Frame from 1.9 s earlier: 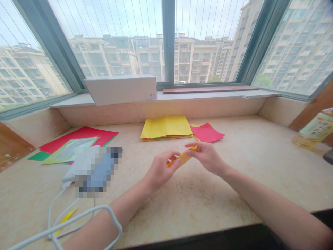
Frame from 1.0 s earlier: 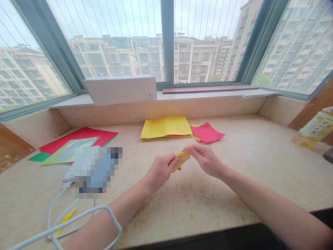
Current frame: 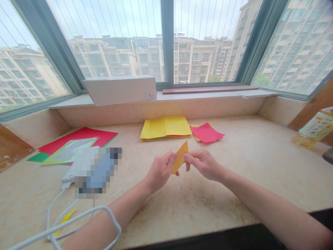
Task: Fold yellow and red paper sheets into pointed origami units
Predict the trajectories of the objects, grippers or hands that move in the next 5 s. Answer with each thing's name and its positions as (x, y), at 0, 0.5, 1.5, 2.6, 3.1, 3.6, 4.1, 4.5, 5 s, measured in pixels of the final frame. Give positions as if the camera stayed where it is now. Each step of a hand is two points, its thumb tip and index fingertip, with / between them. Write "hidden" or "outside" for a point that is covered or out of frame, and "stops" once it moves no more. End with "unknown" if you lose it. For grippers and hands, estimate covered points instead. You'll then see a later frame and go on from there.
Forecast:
folded yellow origami piece: (180, 157) (181, 152) (178, 154) (179, 155) (178, 153) (177, 149) (174, 150) (172, 152) (175, 152)
left hand: (178, 154)/(179, 167) (183, 163)/(181, 148) (177, 152)/(185, 155) (185, 159)/(186, 156) (183, 157)/(181, 151) (181, 156)/(180, 150) (183, 157)/(183, 151) (183, 159)/(181, 146) (186, 162)/(186, 156)
right hand: (185, 156)/(187, 172) (186, 152)/(187, 162) (184, 157)/(181, 154) (183, 158)/(180, 160) (186, 157)/(179, 155) (187, 153)/(184, 151) (185, 157)/(182, 155) (183, 160)/(181, 160) (186, 156)/(183, 155)

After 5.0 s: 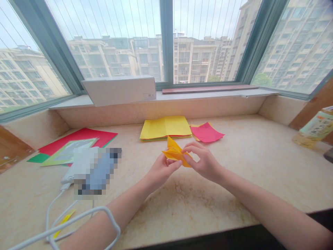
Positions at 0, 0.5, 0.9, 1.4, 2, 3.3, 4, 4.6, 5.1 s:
folded yellow origami piece: (175, 152) (177, 152) (179, 157) (180, 163) (179, 164) (176, 154) (272, 146) (288, 156) (288, 156)
left hand: (185, 162)/(186, 156) (183, 160)/(180, 145) (176, 160)/(180, 152) (175, 162)/(176, 164) (176, 165)/(174, 168) (168, 153)/(172, 151) (164, 148)/(165, 151) (165, 151)/(168, 151) (167, 154)/(170, 153)
right hand: (185, 156)/(182, 155) (184, 157)/(184, 157) (182, 160)/(185, 159) (182, 162)/(186, 163) (182, 164)/(186, 167) (183, 154)/(184, 155) (280, 146)/(275, 144) (251, 141)/(247, 136) (200, 141)/(199, 138)

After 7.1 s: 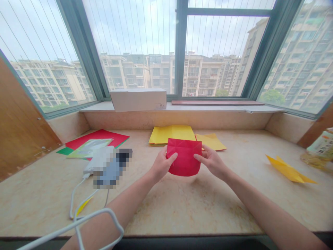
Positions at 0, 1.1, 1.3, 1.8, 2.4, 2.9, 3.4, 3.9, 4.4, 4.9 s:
small red paper sheet: (184, 157) (187, 160) (187, 159) (189, 162) (190, 165) (190, 160) (186, 157) (189, 165) (187, 167) (191, 164)
left hand: (179, 153)/(179, 148) (174, 148)/(176, 147) (172, 146)/(178, 150) (178, 152)/(178, 152) (181, 154)/(183, 159) (179, 160)/(177, 140) (179, 152)/(180, 154) (177, 152)/(179, 148) (183, 156)/(179, 151) (180, 153)/(179, 153)
right hand: (195, 155)/(192, 147) (200, 159)/(194, 160) (200, 159)/(193, 161) (198, 151)/(192, 152) (194, 158)/(192, 161) (195, 154)/(192, 156) (200, 153)/(190, 151) (201, 153)/(198, 153) (197, 154)/(195, 150) (199, 150)/(197, 149)

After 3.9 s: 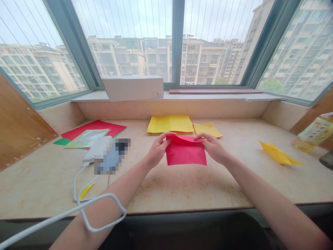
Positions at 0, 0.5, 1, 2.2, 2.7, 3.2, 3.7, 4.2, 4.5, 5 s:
small red paper sheet: (186, 151) (184, 153) (188, 149) (183, 134) (188, 135) (188, 142) (183, 157) (185, 158) (184, 161) (187, 157)
left hand: (174, 140)/(176, 136) (179, 144)/(176, 139) (177, 141)/(176, 141) (173, 138)/(179, 137) (175, 141)/(182, 140) (180, 148)/(176, 132) (189, 157)/(189, 156) (188, 152)/(189, 157) (186, 148)/(188, 155) (184, 147)/(188, 147)
right hand: (198, 140)/(194, 140) (194, 142)/(192, 138) (196, 137)/(194, 137) (197, 147)/(189, 138) (197, 139)/(192, 137) (197, 138)/(198, 134) (189, 150)/(188, 132) (188, 146)/(189, 142) (187, 152)/(182, 151) (193, 148)/(183, 145)

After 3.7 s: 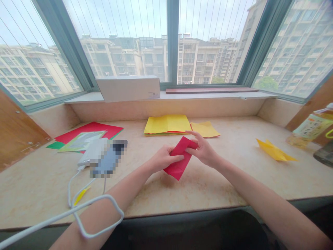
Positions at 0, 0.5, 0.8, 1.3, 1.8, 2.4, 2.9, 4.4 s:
left hand: (186, 158)/(187, 156) (186, 152)/(187, 157) (183, 149)/(185, 155) (182, 147)/(186, 147) (182, 147)/(185, 147) (180, 144)/(180, 140) (182, 147)/(185, 147) (181, 145)/(179, 140)
right hand: (186, 150)/(185, 132) (185, 146)/(186, 142) (185, 152)/(179, 151) (190, 148)/(180, 145) (187, 145)/(185, 134) (186, 147)/(182, 142) (190, 141)/(195, 152) (189, 147)/(184, 148)

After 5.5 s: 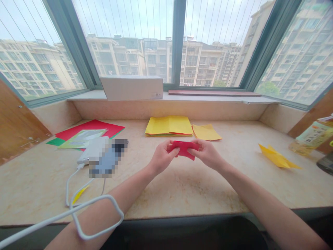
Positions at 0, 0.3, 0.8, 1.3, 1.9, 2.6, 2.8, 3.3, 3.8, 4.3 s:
small red paper sheet: (184, 149) (186, 153) (188, 153) (189, 155) (186, 155) (182, 156) (183, 155) (185, 150) stops
left hand: (182, 149)/(180, 147) (186, 156)/(186, 157) (188, 154)/(191, 157) (188, 156)/(190, 157) (187, 152)/(189, 155) (185, 148)/(188, 152) (181, 144)/(187, 150) (183, 146)/(184, 146) (180, 144)/(182, 144) (187, 151)/(185, 150)
right hand: (188, 150)/(187, 146) (190, 147)/(188, 145) (188, 151)/(186, 143) (189, 147)/(189, 144) (186, 156)/(182, 147) (185, 159)/(177, 148) (188, 153)/(179, 147) (190, 146)/(187, 140) (194, 150)/(188, 152) (189, 148)/(187, 152)

